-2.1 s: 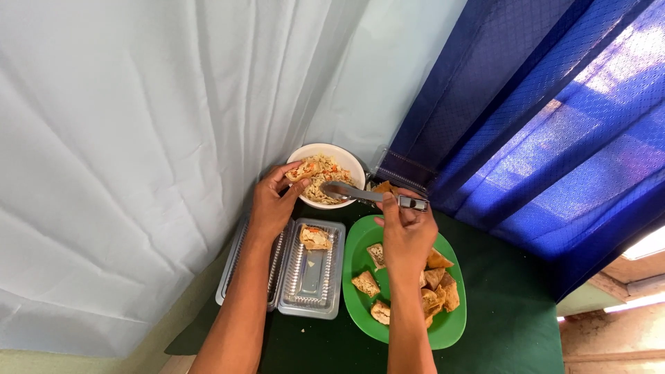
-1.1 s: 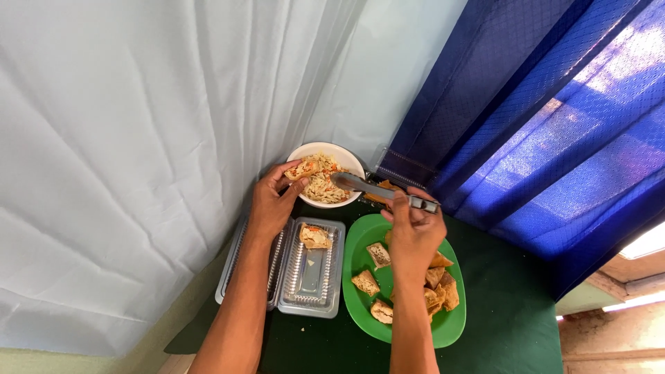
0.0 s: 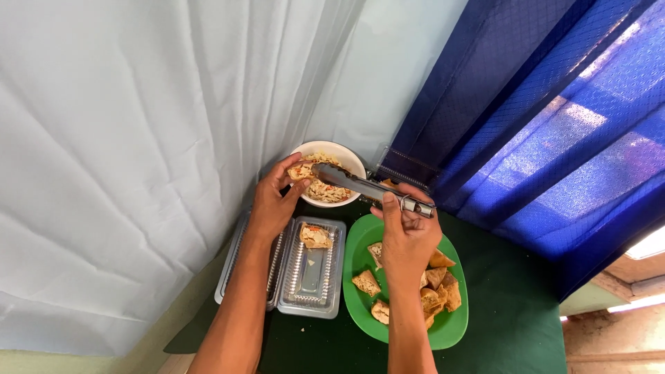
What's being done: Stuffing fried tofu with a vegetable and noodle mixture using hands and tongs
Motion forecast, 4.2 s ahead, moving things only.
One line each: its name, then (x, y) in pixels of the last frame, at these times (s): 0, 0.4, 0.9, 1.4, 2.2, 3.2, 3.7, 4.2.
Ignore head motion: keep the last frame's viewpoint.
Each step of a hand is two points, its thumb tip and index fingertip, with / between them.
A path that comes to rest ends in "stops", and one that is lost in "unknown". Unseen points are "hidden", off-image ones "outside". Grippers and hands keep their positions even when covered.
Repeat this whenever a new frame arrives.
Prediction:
metal tongs: (372, 190) (372, 192) (372, 192) (371, 194) (362, 195) (344, 190) (378, 174) (383, 190)
left hand: (307, 184)/(299, 156) (311, 190)/(303, 161) (312, 191)/(309, 167) (311, 191)/(311, 170) (306, 180)/(299, 162) (303, 179)/(296, 165) (303, 180)/(297, 165) (305, 181)/(291, 159)
right hand: (389, 194)/(402, 187) (388, 197)/(400, 187) (387, 200)/(400, 188) (385, 204)/(398, 192) (366, 200)/(381, 192) (344, 188)/(361, 174) (387, 172)/(400, 166) (390, 193)/(401, 187)

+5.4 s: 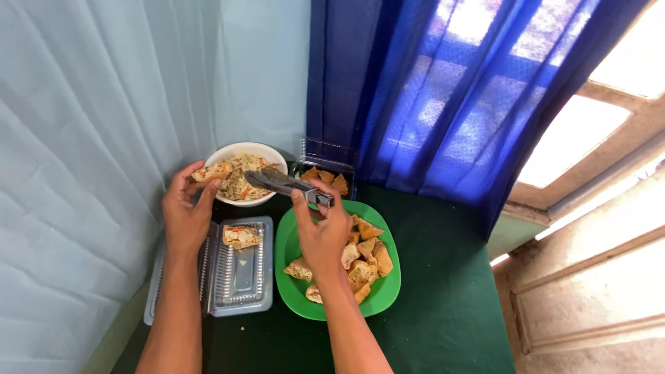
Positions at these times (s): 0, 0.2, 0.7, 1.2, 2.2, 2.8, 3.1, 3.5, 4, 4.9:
metal tongs: (289, 187) (287, 189) (290, 189) (269, 175) (278, 178) (288, 176) (271, 178) (287, 175) (300, 177) (286, 177)
right hand: (295, 193)/(308, 181) (295, 195)/(308, 184) (299, 191)/(307, 183) (275, 174)/(285, 166) (298, 175)/(309, 168) (296, 176)/(311, 167) (276, 178)/(286, 172) (299, 175)/(314, 169) (313, 174)/(323, 171) (297, 175)/(309, 170)

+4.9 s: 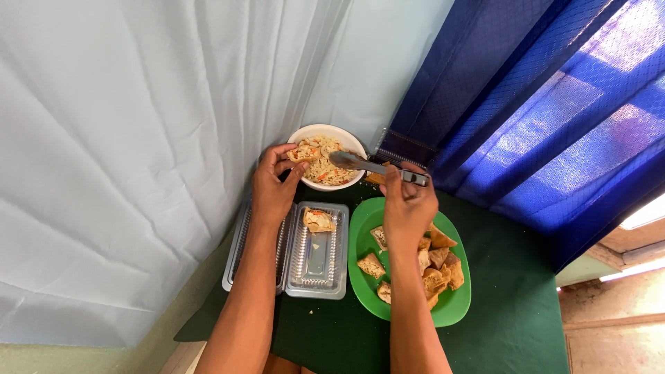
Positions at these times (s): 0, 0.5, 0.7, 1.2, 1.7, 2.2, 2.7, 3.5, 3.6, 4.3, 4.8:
metal tongs: (378, 168) (386, 164) (377, 164) (378, 168) (370, 171) (378, 169) (388, 175) (395, 178) (403, 175) (376, 170) (375, 176)
left hand: (307, 165)/(296, 146) (307, 167)/(297, 146) (305, 168)/(297, 144) (308, 171)/(298, 143) (309, 173)/(302, 144) (311, 172)/(303, 144) (306, 166)/(298, 141) (306, 167)/(293, 138) (308, 169)/(296, 141) (315, 173)/(309, 148) (314, 176)/(311, 152)
right hand: (392, 169)/(402, 166) (415, 168)/(419, 164) (406, 170)/(413, 163) (403, 171)/(412, 162) (386, 179)/(398, 164) (399, 176)/(408, 164) (404, 175)/(415, 171) (415, 176)/(423, 175) (430, 176)/(435, 175) (404, 174)/(411, 170) (396, 177)/(405, 170)

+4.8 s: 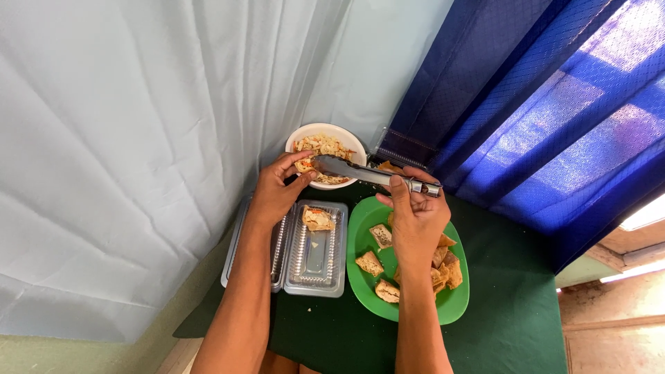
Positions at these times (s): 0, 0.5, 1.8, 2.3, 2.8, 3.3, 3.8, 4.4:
metal tongs: (376, 176) (398, 171) (362, 169) (384, 169) (369, 170) (375, 169) (395, 194) (357, 200)
stuffed fried tofu piece: (308, 165) (309, 161) (301, 155) (303, 158) (301, 160) (302, 159) (297, 156) (297, 161)
left hand: (315, 175)/(312, 152) (314, 174)/(309, 152) (308, 166)/(300, 147) (309, 171)/(302, 149) (308, 173)/(303, 149) (311, 170)/(304, 149) (305, 166)/(296, 146) (305, 168)/(296, 150)
right hand: (397, 177)/(407, 170) (423, 174)/(432, 169) (367, 169)/(377, 166) (414, 173)/(417, 172) (400, 173)/(404, 171) (404, 172)/(414, 168) (417, 192)/(427, 190) (360, 194)/(375, 188)

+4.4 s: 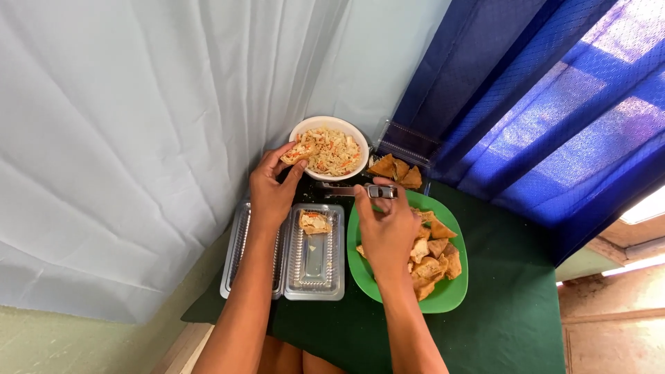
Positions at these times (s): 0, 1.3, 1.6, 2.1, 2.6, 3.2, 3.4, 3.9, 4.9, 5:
metal tongs: (357, 192) (358, 154) (353, 152) (386, 153) (374, 152) (376, 155) (379, 153) (377, 159) (373, 158) (370, 159)
stuffed fried tofu piece: (297, 153) (302, 134) (301, 137) (303, 138) (303, 141) (306, 145) (307, 147) (310, 158) stops
left hand: (306, 160)/(296, 142) (308, 141)/(299, 122) (308, 145)/(299, 124) (310, 149)/(302, 128) (314, 152)/(308, 131) (316, 154)/(309, 133) (318, 159)/(308, 129) (310, 170)/(313, 143) stops
right hand: (361, 187)/(376, 181) (372, 152)/(384, 148) (364, 154)/(376, 153) (414, 156)/(422, 155) (397, 154)/(409, 152) (403, 157)/(414, 153) (414, 158)/(418, 157) (414, 160)/(419, 154) (408, 160)/(415, 151) (405, 161)/(411, 152)

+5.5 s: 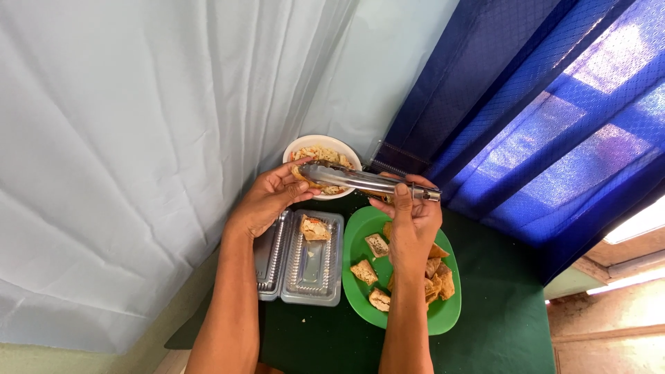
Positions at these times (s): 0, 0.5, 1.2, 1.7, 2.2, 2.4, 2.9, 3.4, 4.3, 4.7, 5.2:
metal tongs: (368, 182) (389, 187) (384, 181) (407, 183) (380, 180) (381, 180) (403, 182) (394, 187) (386, 181) stops
stuffed fried tofu piece: (308, 177) (300, 164) (302, 164) (301, 168) (307, 172) (308, 173) (307, 167) (305, 167) (310, 177) stops
left hand: (307, 186)/(310, 159) (305, 177)/(298, 152) (305, 179)/(298, 156) (308, 180)/(300, 153) (316, 185)/(310, 157) (317, 186)/(312, 159) (314, 182)/(307, 155) (312, 181)/(306, 155) (317, 193)/(314, 169) stops
right hand: (404, 184)/(410, 176) (403, 184)/(418, 185) (395, 177)/(405, 174) (437, 184)/(445, 185) (414, 180)/(417, 181) (413, 179)/(420, 178) (422, 180)/(436, 180) (406, 183)/(420, 179) (419, 179)/(426, 179) stops

